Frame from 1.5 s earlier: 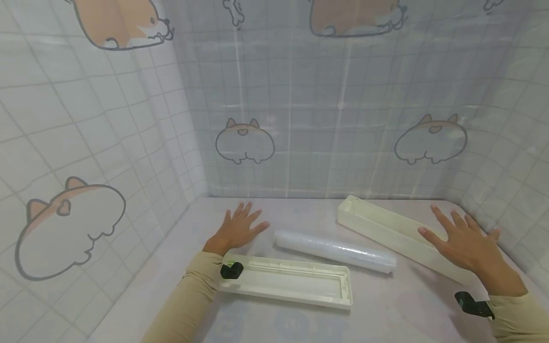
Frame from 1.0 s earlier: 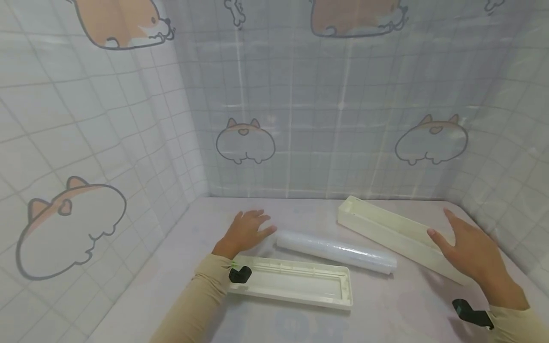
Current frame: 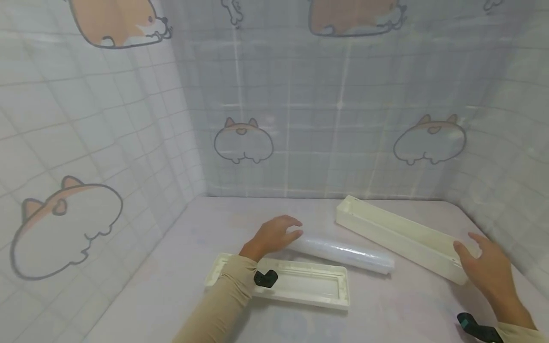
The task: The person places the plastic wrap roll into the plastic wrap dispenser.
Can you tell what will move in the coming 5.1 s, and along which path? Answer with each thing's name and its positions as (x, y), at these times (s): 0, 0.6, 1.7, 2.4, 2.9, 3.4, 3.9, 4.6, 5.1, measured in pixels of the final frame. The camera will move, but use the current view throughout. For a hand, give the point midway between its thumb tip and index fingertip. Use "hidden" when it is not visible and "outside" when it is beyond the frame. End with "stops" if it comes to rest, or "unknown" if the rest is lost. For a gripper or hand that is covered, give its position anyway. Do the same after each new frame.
left hand: (294, 230) (306, 226) (326, 221) (329, 215) (331, 210) stops
right hand: (465, 239) (465, 246) (460, 246) (457, 245) (458, 247) (458, 250) (457, 250) (456, 249) (454, 247)

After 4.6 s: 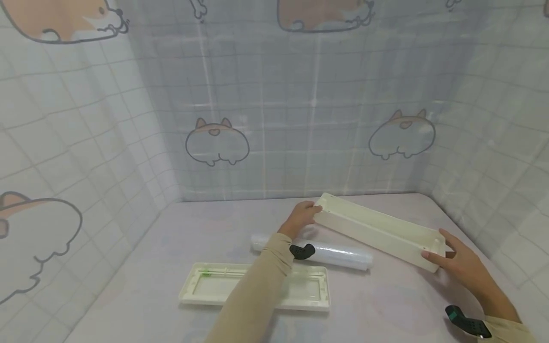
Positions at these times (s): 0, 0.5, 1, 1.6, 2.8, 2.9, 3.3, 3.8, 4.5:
white dispenser box: (377, 231) (375, 229) (372, 225) (369, 225) (360, 225) (358, 224) (352, 222) (344, 221) (333, 218)
left hand: (312, 206) (311, 206) (308, 205) (302, 208) (298, 210) (296, 209) (291, 209) (282, 209) (272, 210)
right hand: (430, 242) (428, 240) (423, 236) (424, 233) (409, 235) (406, 233) (400, 229) (387, 224) (378, 219)

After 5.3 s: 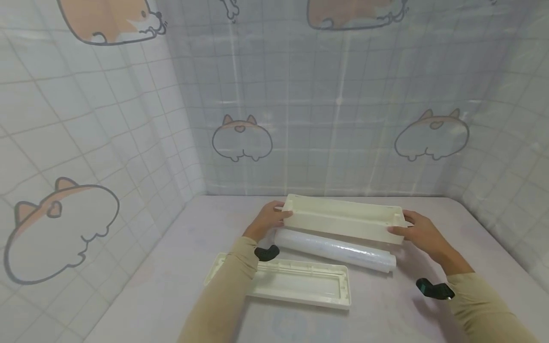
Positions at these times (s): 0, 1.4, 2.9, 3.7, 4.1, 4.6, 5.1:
left hand: (282, 211) (275, 214) (273, 218) (268, 222) (267, 228) (265, 234) (266, 234)
right hand: (388, 221) (377, 218) (388, 224) (392, 237) (391, 245) (387, 254) (385, 261)

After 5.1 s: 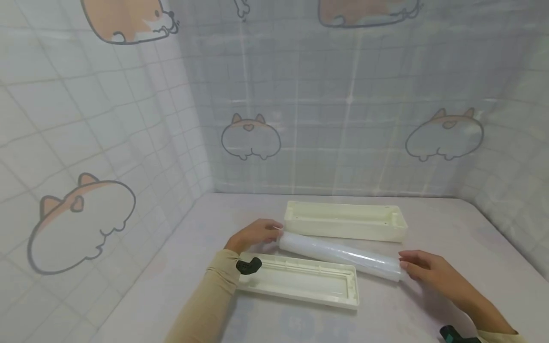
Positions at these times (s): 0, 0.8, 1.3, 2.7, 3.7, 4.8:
plastic wrap roll: (341, 254) (342, 254) (341, 254) (344, 244) (351, 235) (354, 229)
left hand: (274, 233) (278, 237) (277, 239) (279, 230) (286, 222) (290, 217)
right hand: (395, 262) (393, 267) (391, 269) (393, 257) (405, 244) (409, 237)

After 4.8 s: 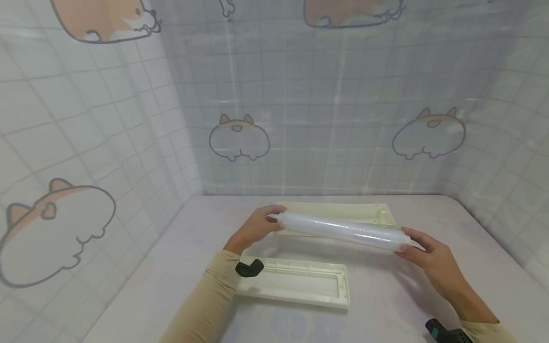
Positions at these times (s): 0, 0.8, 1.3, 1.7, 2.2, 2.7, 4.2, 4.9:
plastic wrap roll: (342, 231) (341, 218) (339, 211) (338, 208) stops
left hand: (278, 219) (279, 211) (278, 208) (278, 210) (278, 207) (278, 206) (277, 213) (277, 213)
right hand: (396, 239) (394, 215) (392, 209) (388, 204) (385, 203) (381, 201) (377, 203) (377, 204)

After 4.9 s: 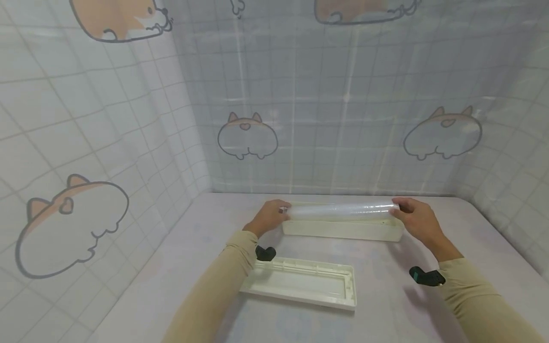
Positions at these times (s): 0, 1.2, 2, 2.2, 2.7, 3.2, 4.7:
left hand: (284, 213) (283, 214) (283, 214) (280, 212) (266, 222) (252, 233) (233, 256)
right hand: (388, 205) (386, 209) (390, 209) (392, 209) (381, 222) (361, 240) (337, 273)

